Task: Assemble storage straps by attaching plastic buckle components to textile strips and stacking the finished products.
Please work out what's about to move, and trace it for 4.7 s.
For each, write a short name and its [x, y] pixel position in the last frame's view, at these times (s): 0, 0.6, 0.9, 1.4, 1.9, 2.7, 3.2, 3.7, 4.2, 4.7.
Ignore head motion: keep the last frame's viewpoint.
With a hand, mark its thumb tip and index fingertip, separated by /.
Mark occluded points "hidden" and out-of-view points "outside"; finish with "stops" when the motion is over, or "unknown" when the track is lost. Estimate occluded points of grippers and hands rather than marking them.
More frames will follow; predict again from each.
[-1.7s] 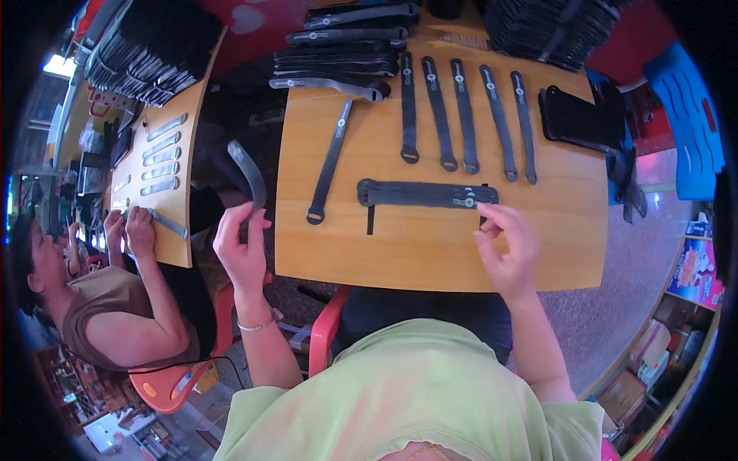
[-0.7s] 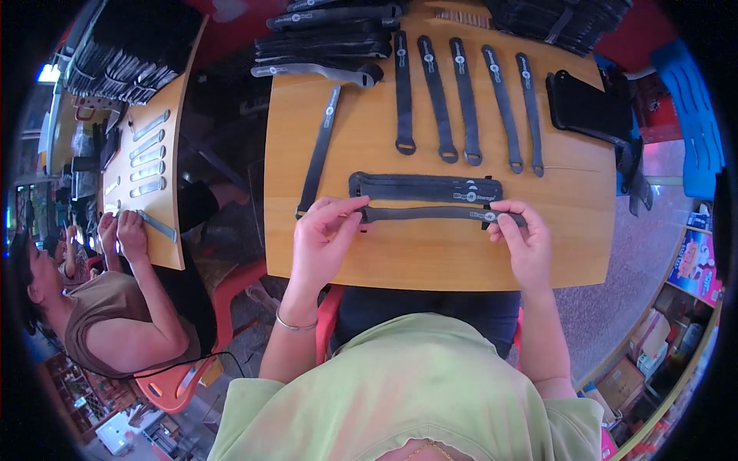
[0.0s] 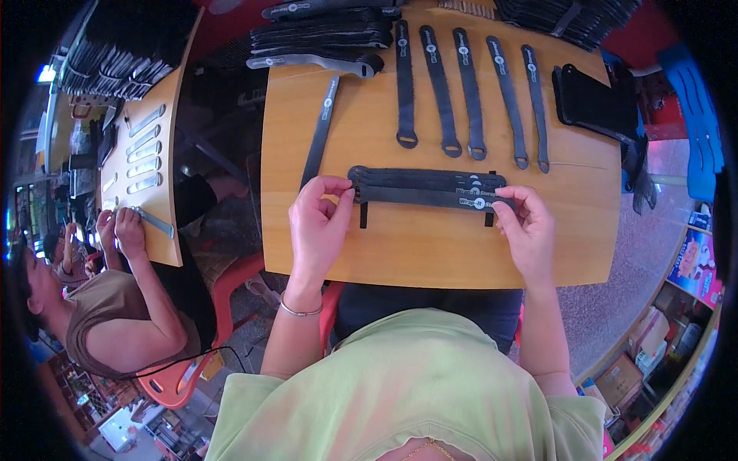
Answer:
dark grey strap with white logo: [319, 137] [319, 137] [319, 137] [319, 137] [319, 137] [319, 137] [315, 143] [370, 232] [422, 227] [426, 218]
left hand: [353, 191]/[350, 185] [353, 188]/[350, 183] [352, 190]/[350, 184] [352, 189]/[350, 185] [352, 189]/[349, 185] [353, 189]/[350, 184] [305, 188]/[292, 173] [328, 240]/[331, 230] [375, 238]/[372, 225] [357, 214]/[364, 203]
right hand: [498, 203]/[502, 190] [495, 200]/[505, 189] [494, 198]/[504, 190] [494, 196]/[503, 192] [493, 195]/[505, 191] [501, 199]/[512, 176] [517, 193]/[527, 176] [462, 231]/[493, 154] [493, 254]/[478, 236] [500, 221]/[498, 209]

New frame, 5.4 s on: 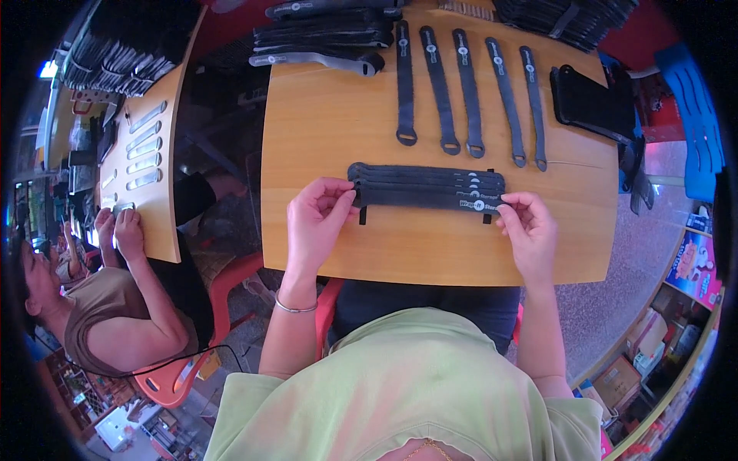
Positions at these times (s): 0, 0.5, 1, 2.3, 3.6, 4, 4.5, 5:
dark grey strap with white logo: [405, 82] [405, 82] [405, 82] [405, 82] [405, 82] [405, 82] [405, 75] [421, 81]
left hand: [354, 192]/[353, 185] [353, 192]/[352, 185] [354, 192]/[352, 186] [353, 191]/[349, 189] [425, 238]/[416, 192] [410, 164]/[400, 142] [420, 119]/[403, 103] [419, 126]/[413, 111]
right hand: [502, 205]/[508, 196] [500, 203]/[509, 195] [499, 202]/[510, 195] [495, 197]/[508, 191] [499, 195]/[513, 186] [508, 195]/[520, 186] stops

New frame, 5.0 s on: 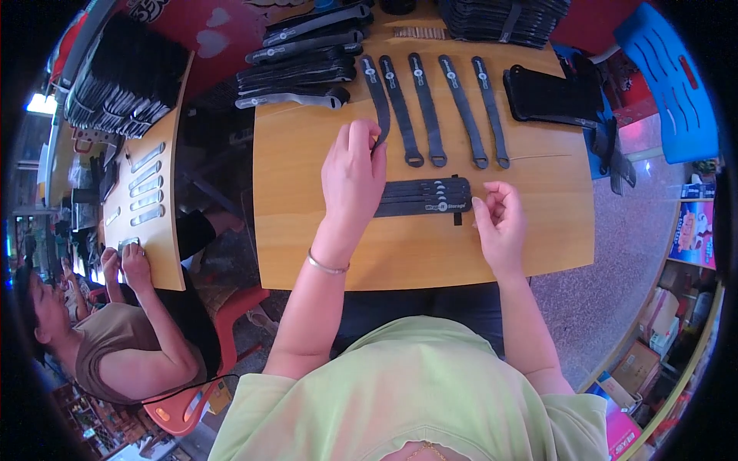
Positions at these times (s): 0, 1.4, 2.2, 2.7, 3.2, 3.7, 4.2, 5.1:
dark grey strap with white logo: [382, 106] [401, 224] [400, 214] stops
left hand: [384, 145]/[377, 133] [338, 226]/[339, 215] [338, 217]/[335, 211] [337, 216]/[333, 210] stops
right hand: [478, 198]/[488, 185] [473, 219]/[472, 207] [472, 211]/[481, 199] [470, 207]/[481, 197] stops

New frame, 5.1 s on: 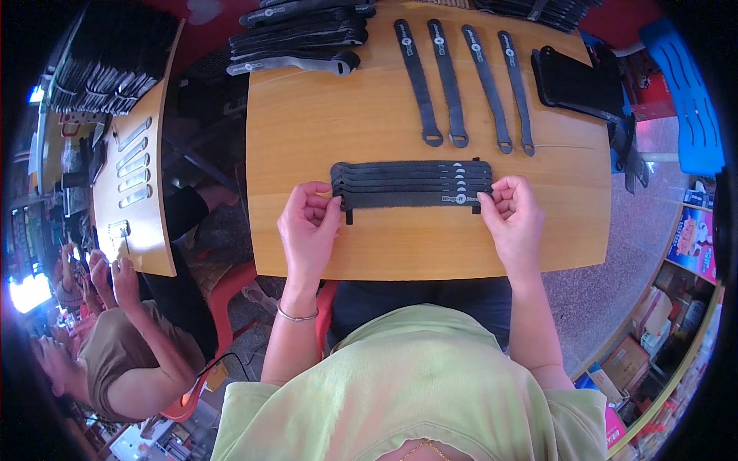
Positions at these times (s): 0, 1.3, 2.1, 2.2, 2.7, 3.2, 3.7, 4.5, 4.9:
dark grey strap with white logo: [419, 81] [419, 81] [413, 74] [408, 77] [501, 185] [422, 233] [413, 216] [411, 210] [410, 208]
left hand: [339, 196]/[332, 186] [408, 244]/[410, 199] [430, 116]/[411, 72] [424, 118]/[399, 72] [441, 243]/[466, 226] [372, 240]/[377, 225] [342, 214]/[343, 201] [337, 204]/[334, 198] [338, 202]/[333, 198]
right hand: [485, 192]/[499, 185] [503, 203]/[491, 194] [509, 199]/[501, 193] [510, 198]/[500, 192] [517, 220]/[520, 169] [495, 224]/[497, 210] [494, 213]/[499, 197] [490, 204]/[497, 196] [487, 202]/[496, 196]

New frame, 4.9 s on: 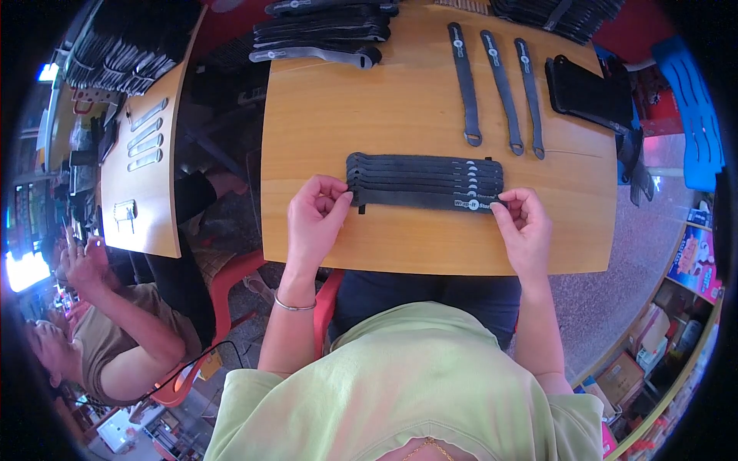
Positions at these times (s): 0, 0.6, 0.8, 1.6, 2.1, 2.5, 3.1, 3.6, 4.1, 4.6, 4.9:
dark grey strap with white logo: [467, 83] [467, 83] [467, 83] [467, 83] [467, 83] [467, 83] [467, 83] [462, 73] [483, 196] [452, 227] [427, 213]
left hand: [351, 191]/[346, 188] [350, 192]/[345, 190] [350, 192]/[345, 190] [350, 192]/[345, 192] [349, 193]/[344, 193] [349, 193]/[345, 192] [439, 183]/[444, 162] [469, 122]/[455, 75] [452, 210]/[473, 185] [386, 240]/[387, 227] [361, 215]/[368, 200]
right hand: [496, 201]/[505, 195] [494, 201]/[506, 196] [493, 200]/[506, 198] [494, 200]/[508, 197] [494, 200]/[510, 194] [498, 200]/[512, 196] [506, 201]/[508, 195] [506, 200]/[509, 195] [511, 227]/[509, 166] [505, 216]/[503, 203] [498, 218]/[498, 207]

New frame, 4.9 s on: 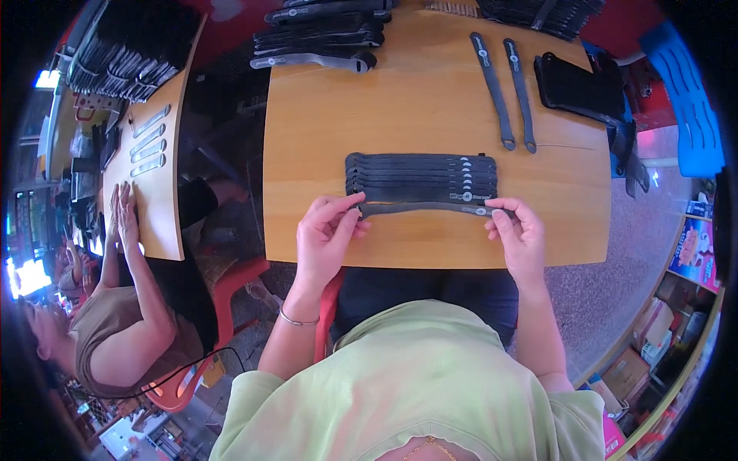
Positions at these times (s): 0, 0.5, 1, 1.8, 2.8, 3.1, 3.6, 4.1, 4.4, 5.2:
left hand: [360, 211]/[366, 197] [352, 196]/[349, 193] stops
right hand: [493, 210]/[493, 199] [493, 204]/[496, 195] [492, 202]/[498, 195] [489, 198]/[500, 192] [488, 197]/[500, 192] [487, 196]/[499, 190] [487, 196]/[502, 189] [487, 195]/[505, 186] [493, 191]/[505, 181] [515, 184]/[508, 179]

